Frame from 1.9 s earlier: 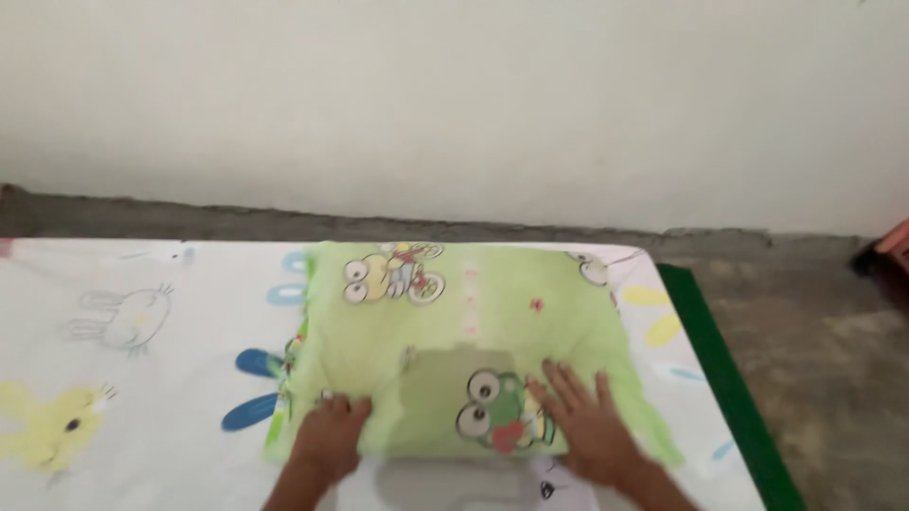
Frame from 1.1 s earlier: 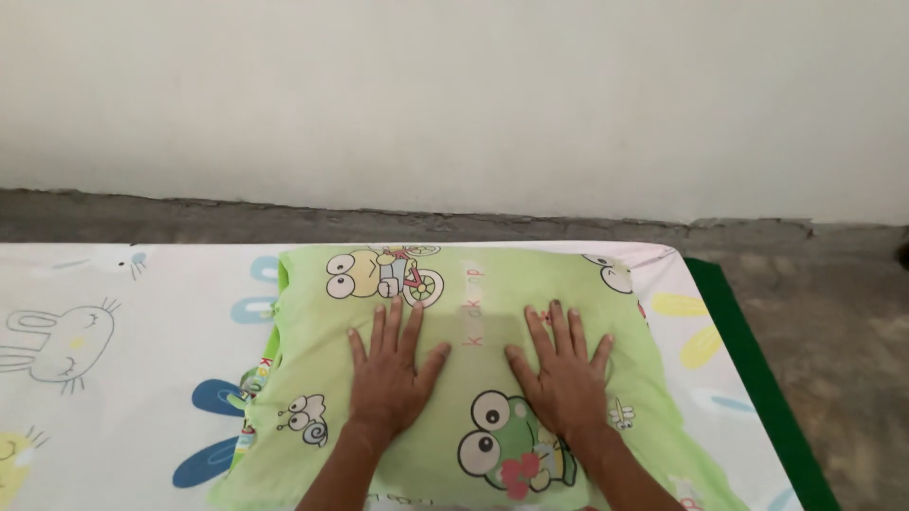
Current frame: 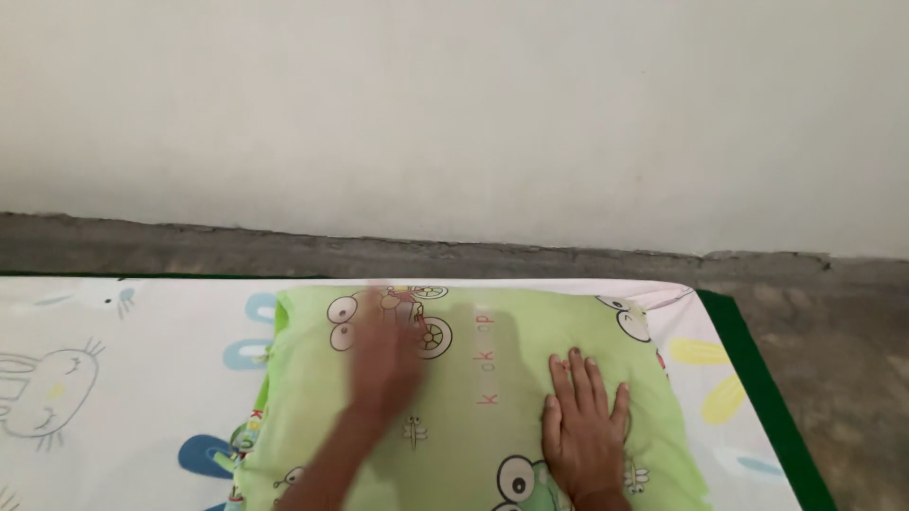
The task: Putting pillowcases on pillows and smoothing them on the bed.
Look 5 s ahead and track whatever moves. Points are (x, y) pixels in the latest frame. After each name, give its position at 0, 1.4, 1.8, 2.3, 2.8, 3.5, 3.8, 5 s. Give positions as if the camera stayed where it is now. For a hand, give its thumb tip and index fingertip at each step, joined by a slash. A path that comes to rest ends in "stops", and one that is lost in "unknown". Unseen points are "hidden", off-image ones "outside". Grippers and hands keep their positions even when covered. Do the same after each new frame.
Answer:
left hand: (409, 347)/(403, 325) (387, 413)/(365, 371) (441, 419)/(417, 372) (426, 396)/(403, 354) (428, 392)/(403, 349) (430, 389)/(405, 346) (434, 388)/(409, 345) outside/(259, 479)
right hand: (553, 402)/(558, 359) (553, 402)/(560, 358) (557, 401)/(565, 357) (480, 360)/(486, 320) (528, 373)/(537, 347) (529, 466)/(537, 399) (552, 443)/(579, 401) (525, 418)/(543, 371)

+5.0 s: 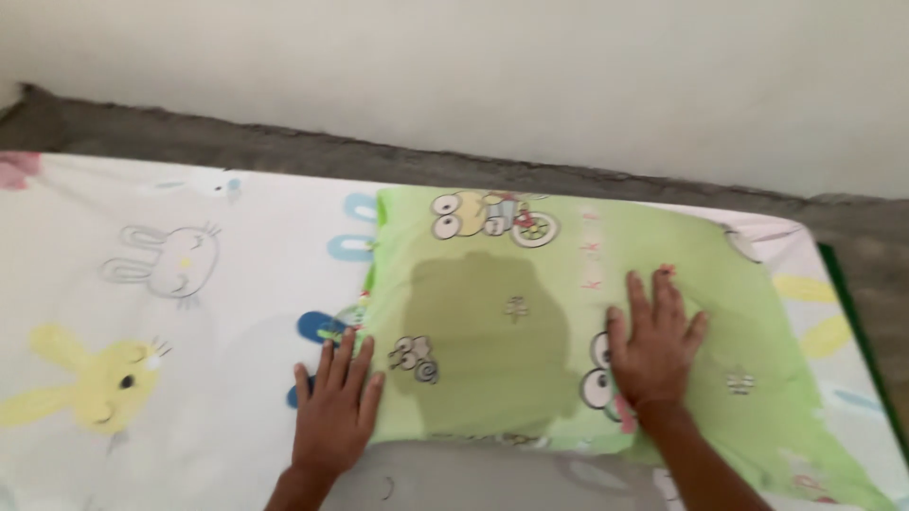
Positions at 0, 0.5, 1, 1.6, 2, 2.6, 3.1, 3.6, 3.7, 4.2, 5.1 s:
left hand: (379, 381)/(363, 340) (340, 395)/(311, 357) (324, 419)/(305, 381) outside outside outside outside outside outside unknown
right hand: (613, 316)/(636, 277) (620, 357)/(641, 325) (408, 431)/(432, 379) (309, 510)/(334, 452) outside outside outside outside outside outside unknown

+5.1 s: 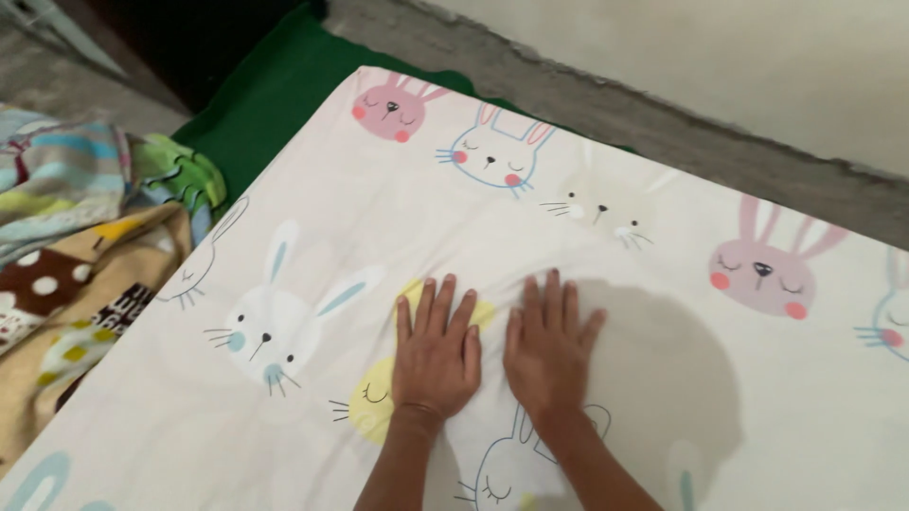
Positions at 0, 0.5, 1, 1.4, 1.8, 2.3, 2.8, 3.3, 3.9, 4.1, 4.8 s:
left hand: (474, 333)/(469, 292) (419, 343)/(418, 297) (256, 273)/(256, 225) (257, 270)/(259, 225) (261, 255)/(252, 211) (250, 254)/(259, 206) (237, 244)/(240, 198) (241, 243)/(247, 199) (247, 243)/(253, 199) (273, 249)/(281, 211) (352, 143)/(358, 108)
right hand: (520, 321)/(542, 286) (488, 312)/(509, 274) (465, 318)/(488, 279) (474, 322)/(494, 279) (489, 321)/(507, 279) (450, 294)/(487, 273) (366, 202)/(388, 187) (308, 182)/(327, 153) (424, 236)/(467, 218) stops

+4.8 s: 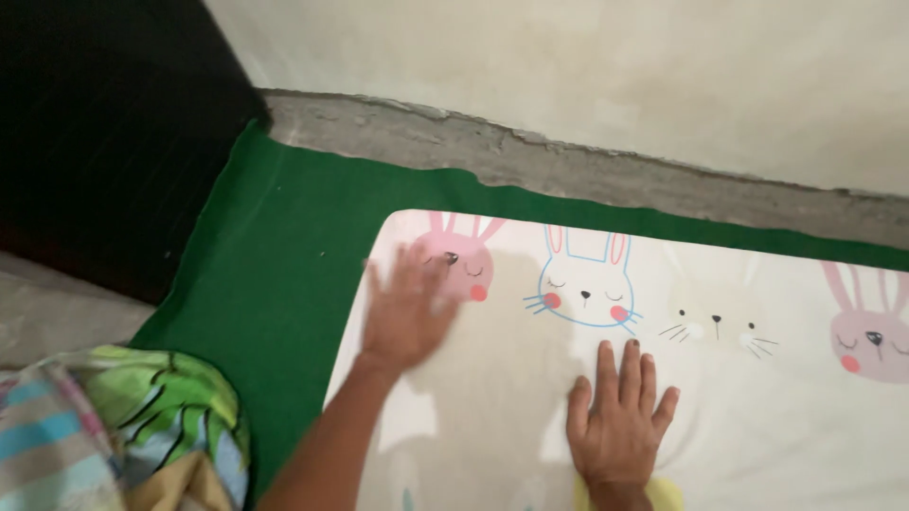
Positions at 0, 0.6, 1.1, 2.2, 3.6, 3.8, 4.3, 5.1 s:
left hand: (458, 300)/(446, 257) (449, 267)/(425, 227) (368, 238)/(384, 251) (372, 263)/(372, 273) (469, 288)/(457, 253) (500, 269)/(485, 235) (511, 268)/(494, 234) (509, 266)/(489, 231)
right hand: (581, 383)/(608, 345) (583, 384)/(609, 346) (583, 396)/(610, 358) (599, 399)/(626, 362) (600, 382)/(627, 347) (584, 374)/(633, 343) (581, 389)/(627, 358) (577, 379)/(616, 347)

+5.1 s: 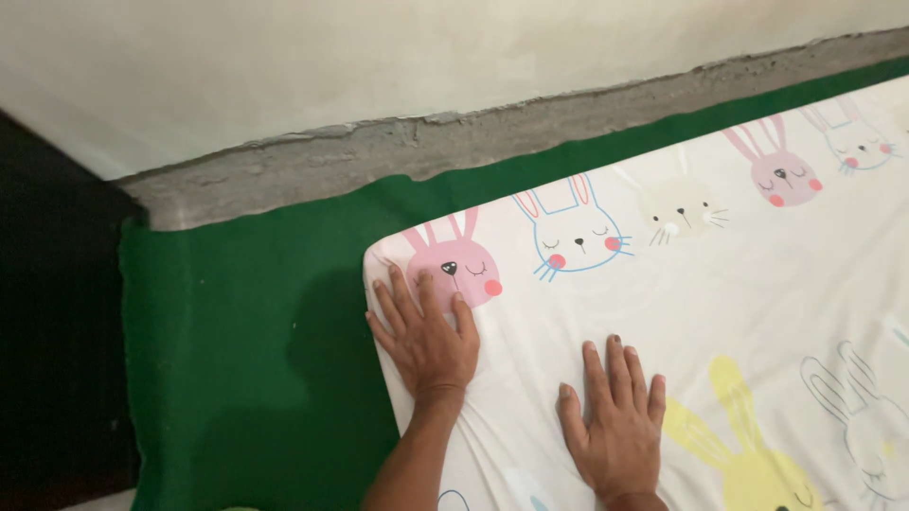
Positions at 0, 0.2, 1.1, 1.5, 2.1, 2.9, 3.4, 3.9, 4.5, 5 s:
left hand: (458, 301)/(422, 271) (457, 299)/(421, 270) (503, 460)/(489, 399) outside outside outside unknown
right hand: (566, 392)/(589, 346) (566, 393)/(590, 348) (563, 388)/(573, 345) (437, 507)/(467, 472) outside outside outside unknown

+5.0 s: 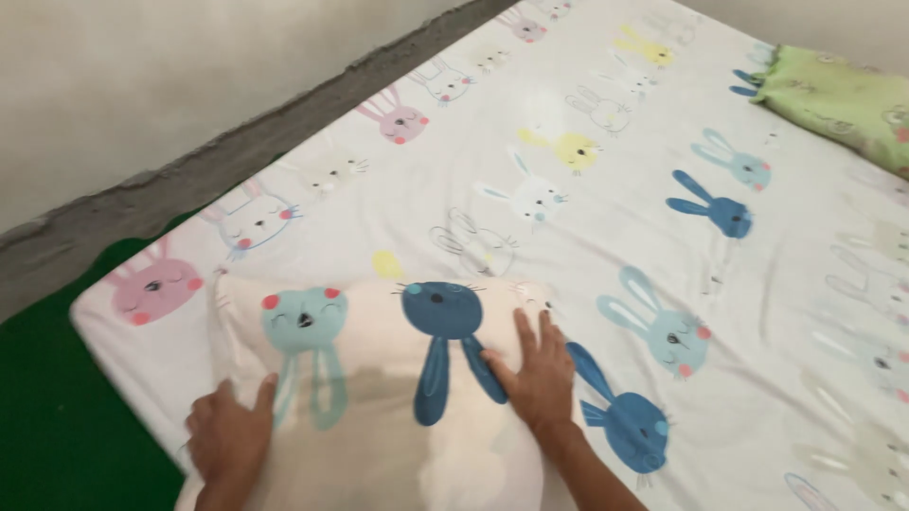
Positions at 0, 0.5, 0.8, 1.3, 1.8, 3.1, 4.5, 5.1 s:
pale pink bunny-print pillow: (391, 397) (386, 486) outside hidden hidden hidden hidden hidden
left hand: (283, 381)/(233, 383) (289, 440)/(274, 410) outside outside unknown
right hand: (489, 355)/(525, 310) (509, 384)/(541, 337) (513, 414)/(484, 392) outside unknown

